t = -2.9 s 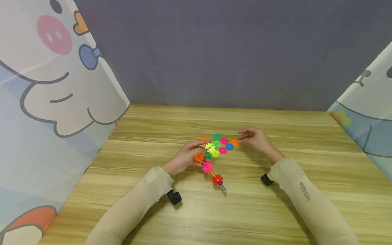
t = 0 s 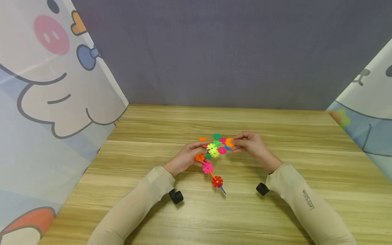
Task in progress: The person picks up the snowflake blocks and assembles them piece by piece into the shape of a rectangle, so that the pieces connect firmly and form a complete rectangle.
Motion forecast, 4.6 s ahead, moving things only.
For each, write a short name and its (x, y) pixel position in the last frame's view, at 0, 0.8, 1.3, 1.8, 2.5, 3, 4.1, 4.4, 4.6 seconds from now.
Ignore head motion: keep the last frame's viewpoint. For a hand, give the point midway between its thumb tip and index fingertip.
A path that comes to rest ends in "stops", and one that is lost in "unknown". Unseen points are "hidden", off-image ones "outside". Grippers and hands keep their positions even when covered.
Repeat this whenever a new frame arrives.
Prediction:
multicolored snowflake block chain: (200, 159) (202, 159) (201, 158) (200, 163) (201, 163) (199, 162) (196, 168) stops
orange snowflake block: (230, 142) (225, 142) (225, 144) (223, 145) (222, 143) (221, 144) (210, 143) stops
right hand: (233, 142) (229, 142) (229, 144) (226, 145) (225, 144) (223, 144) (231, 140) (232, 143) (232, 144)

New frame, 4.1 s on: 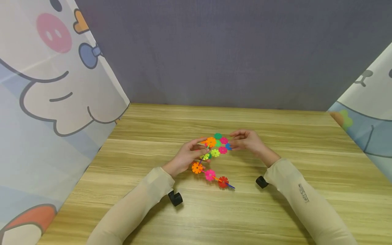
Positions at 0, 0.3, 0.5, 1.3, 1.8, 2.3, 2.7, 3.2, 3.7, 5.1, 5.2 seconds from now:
blue snowflake block: (228, 146) (228, 146) (228, 146) (229, 147) (230, 150) (232, 150) (226, 149) (221, 145) stops
right hand: (232, 140) (233, 142) (233, 144) (232, 149) (233, 153) (234, 152) (230, 151) (226, 149) (224, 148) stops

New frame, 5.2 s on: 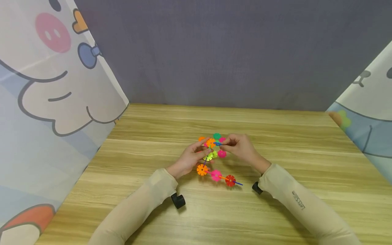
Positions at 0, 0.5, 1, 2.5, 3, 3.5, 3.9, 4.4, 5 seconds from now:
multicolored snowflake block chain: (202, 169) (200, 172) (200, 173) (202, 177) (202, 177) stops
orange snowflake block: (211, 143) (207, 145) (205, 145) (202, 147) stops
blue snowflake block: (218, 144) (215, 147) (213, 148) (210, 150) stops

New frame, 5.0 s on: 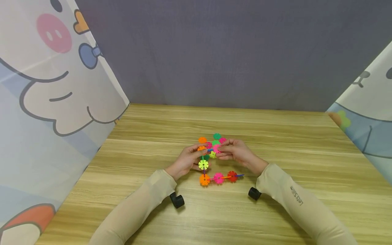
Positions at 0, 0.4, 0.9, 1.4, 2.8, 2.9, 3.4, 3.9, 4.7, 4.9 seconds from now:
multicolored snowflake block chain: (205, 180) (205, 181) (204, 181) (206, 180) (211, 185) stops

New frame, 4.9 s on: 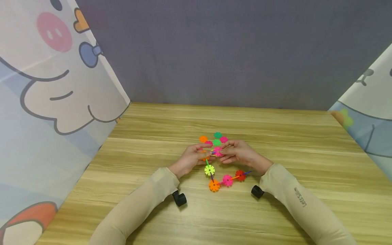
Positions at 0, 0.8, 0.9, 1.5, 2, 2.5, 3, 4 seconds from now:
orange snowflake block: (205, 154) (197, 157) (195, 158) (195, 159) (194, 159) (195, 159) (197, 159) (201, 158)
pink snowflake block: (217, 152) (210, 150) (207, 151) (206, 151) (206, 151) (207, 152) (209, 151) (214, 151)
yellow snowflake block: (214, 153) (214, 153) (214, 153) (214, 153) (213, 153) (216, 153) (220, 146) (222, 147)
left hand: (212, 151) (205, 149) (204, 150) (203, 151) (203, 149) (205, 151) (207, 150) (212, 149)
right hand: (221, 152) (223, 149) (223, 149) (216, 152) (214, 155) (217, 156) (223, 147) (226, 150)

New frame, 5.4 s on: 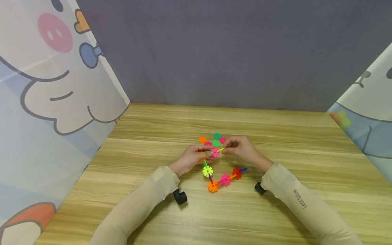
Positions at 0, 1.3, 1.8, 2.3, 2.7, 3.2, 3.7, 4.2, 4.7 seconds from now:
multicolored snowflake block chain: (213, 186) (207, 189) (202, 189) (200, 188) (200, 189) (201, 189) (202, 189) stops
orange snowflake block: (202, 160) (188, 164) (181, 167) (181, 166) (181, 166) (182, 166) (185, 165) (188, 165) (188, 164)
blue snowflake block: hidden (193, 160) (185, 162) (186, 162) (186, 162) (187, 161) (190, 160) (193, 160) (194, 160)
pink snowflake block: (216, 152) (199, 154) (192, 155) (193, 155) (193, 156) (194, 156) (197, 156) (200, 156) (201, 156)
yellow snowflake block: (221, 150) (203, 149) (195, 150) (196, 150) (197, 151) (198, 149) (202, 149) (206, 150) (206, 150)
dark green snowflake block: (205, 157) (205, 157) (205, 157) (204, 156) (205, 155) (207, 155) (212, 147) stops
left hand: (213, 152) (200, 152) (191, 155) (192, 153) (193, 153) (194, 153) (199, 153) (202, 151) (203, 150)
right hand: (224, 152) (216, 150) (207, 154) (204, 158) (205, 159) (208, 155) (213, 148) (217, 146) (216, 145)

